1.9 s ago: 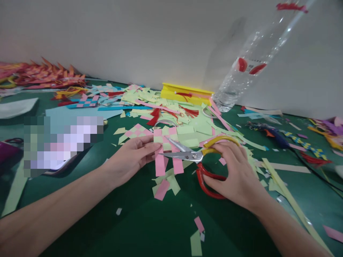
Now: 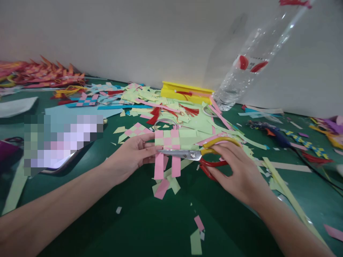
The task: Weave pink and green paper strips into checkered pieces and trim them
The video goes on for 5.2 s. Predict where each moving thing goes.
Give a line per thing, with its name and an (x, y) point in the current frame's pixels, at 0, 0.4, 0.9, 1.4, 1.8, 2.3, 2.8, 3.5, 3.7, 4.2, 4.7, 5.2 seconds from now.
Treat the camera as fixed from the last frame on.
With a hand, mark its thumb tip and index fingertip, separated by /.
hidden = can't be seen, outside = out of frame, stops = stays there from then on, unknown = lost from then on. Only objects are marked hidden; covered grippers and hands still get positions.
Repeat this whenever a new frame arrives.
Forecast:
red and yellow handled scissors: (199, 155) (200, 156) (197, 163) (197, 163) (195, 164) (194, 165) (194, 163) (209, 150) (208, 150) (217, 139) (220, 141) (224, 140)
pink and green woven paper piece: (168, 144) (169, 145) (170, 147) (172, 149) (173, 151) (174, 152) (172, 150) (171, 149) (167, 145) (165, 142) (165, 143) (173, 152)
left hand: (163, 146)/(166, 134) (164, 147)/(164, 135) (165, 150)/(166, 139) (168, 154)/(169, 146) (170, 155)/(172, 149) (169, 158)/(171, 152) (165, 157)/(169, 147) (167, 151)/(169, 147) (164, 145)/(163, 142) (168, 152)/(167, 140) (168, 153)/(167, 140) (170, 158)/(169, 138)
right hand: (211, 163)/(210, 149) (207, 170)/(208, 147) (202, 177)/(205, 151) (202, 177)/(205, 152) (201, 178)/(204, 152) (201, 179)/(203, 154) (204, 174)/(203, 155) (211, 167)/(217, 143) (210, 165)/(218, 141) (214, 155)/(225, 137) (220, 149)/(235, 134) (184, 151)/(183, 144)

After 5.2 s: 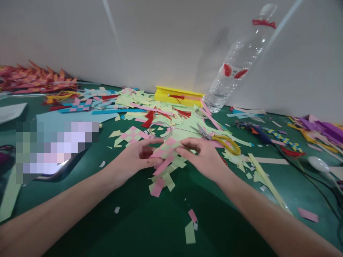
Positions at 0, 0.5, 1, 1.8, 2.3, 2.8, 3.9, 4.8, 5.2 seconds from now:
pink and green woven paper piece: (167, 152) (169, 152) (167, 159) (166, 174) (166, 176) (166, 179) (168, 178) (178, 151) (177, 151)
left hand: (165, 158)/(163, 140) (154, 140)/(156, 142) (162, 152)/(160, 151) (165, 160)/(165, 158) (167, 164)/(166, 164) (168, 166)/(168, 167) (167, 163)/(165, 161) (166, 160)/(168, 158) (169, 161)/(169, 161)
right hand: (177, 150)/(176, 145) (176, 149)/(175, 150) (171, 157)/(173, 160) (173, 164)/(173, 162) (173, 166)/(173, 165) (171, 168)/(170, 166) (172, 166)/(170, 166) (189, 144)/(189, 142) (188, 146)/(188, 144)

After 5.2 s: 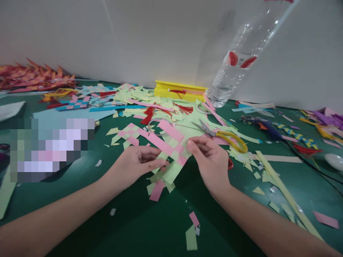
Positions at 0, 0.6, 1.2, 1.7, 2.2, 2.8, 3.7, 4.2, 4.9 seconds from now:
pink and green woven paper piece: (176, 149) (173, 159) (170, 153) (169, 153) (169, 155) (168, 159) (163, 160) (160, 165) (161, 166)
left hand: (167, 160)/(168, 160) (166, 160)/(166, 165) (159, 155)/(163, 154) (158, 153)/(160, 155) (161, 158)/(162, 154) (159, 152)/(159, 152) (163, 151)/(161, 157) (163, 153)/(160, 159) (167, 158)/(163, 158)
right hand: (188, 143)/(188, 141) (177, 153)/(175, 152) (177, 154)/(176, 152) (175, 154)/(173, 154) (174, 154)/(171, 153) (175, 154)/(173, 154) (174, 157)/(172, 154) (176, 153)/(172, 157) (177, 152)/(174, 156)

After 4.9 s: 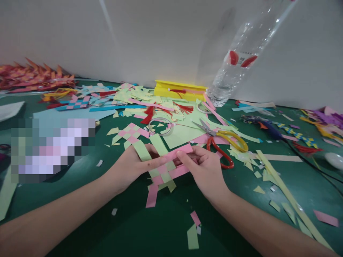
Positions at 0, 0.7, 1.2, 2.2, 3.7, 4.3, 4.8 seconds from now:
pink and green woven paper piece: (162, 166) (160, 164) (154, 153) (155, 153) (165, 159) (177, 158) (174, 155)
left hand: (168, 158)/(164, 158) (165, 153)/(158, 158) (158, 143)/(152, 150) (159, 143)/(153, 148) (157, 141)/(158, 134) (162, 164)/(173, 161) (165, 169)/(172, 156)
right hand: (178, 152)/(175, 156) (197, 138)/(188, 140) (214, 149)/(215, 143) (215, 145)/(225, 136) (190, 168)/(180, 158) (193, 160)/(190, 156) (181, 198)/(170, 161)

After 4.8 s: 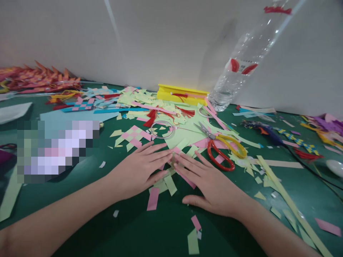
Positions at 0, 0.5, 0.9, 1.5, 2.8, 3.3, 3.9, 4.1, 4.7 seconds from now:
thin white tape roll: (162, 130) (162, 130) (162, 130) (162, 130) (162, 130) (162, 130) (163, 138) (164, 143) (162, 147)
left hand: (167, 172)/(173, 159) (164, 165)/(168, 164) (166, 165)/(169, 163) (167, 173)/(173, 169) (164, 160)/(169, 157) (158, 149)/(160, 141) (162, 155)/(168, 157) (167, 164)/(169, 168) (166, 163)/(168, 168)
right hand: (182, 201)/(172, 164) (180, 199)/(170, 166) (178, 196)/(172, 162) (183, 182)/(178, 159) (183, 182)/(177, 165) (185, 179)/(179, 166) (183, 184)/(177, 157) (180, 191)/(174, 160) (181, 192)/(174, 170)

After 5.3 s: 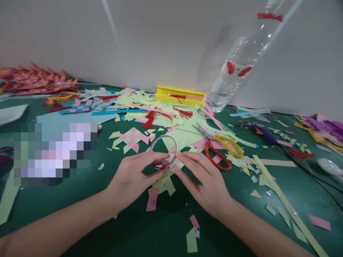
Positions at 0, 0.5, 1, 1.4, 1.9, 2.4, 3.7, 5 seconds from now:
thin white tape roll: (163, 151) (159, 149) (157, 148) (160, 151) (164, 155) (148, 136) stops
left hand: (166, 167)/(169, 161) (161, 164)/(164, 163) (160, 162)/(164, 162) (164, 162)/(168, 158) (163, 166)/(170, 165) (153, 149)/(155, 148) (170, 177)/(179, 177) (172, 175)/(180, 172)
right hand: (182, 171)/(174, 158) (170, 163)/(166, 167) (169, 160)/(166, 163) (174, 162)/(170, 166) (173, 165)/(172, 170) (183, 159)/(184, 163) (184, 182)/(176, 151) (188, 159)/(193, 151)

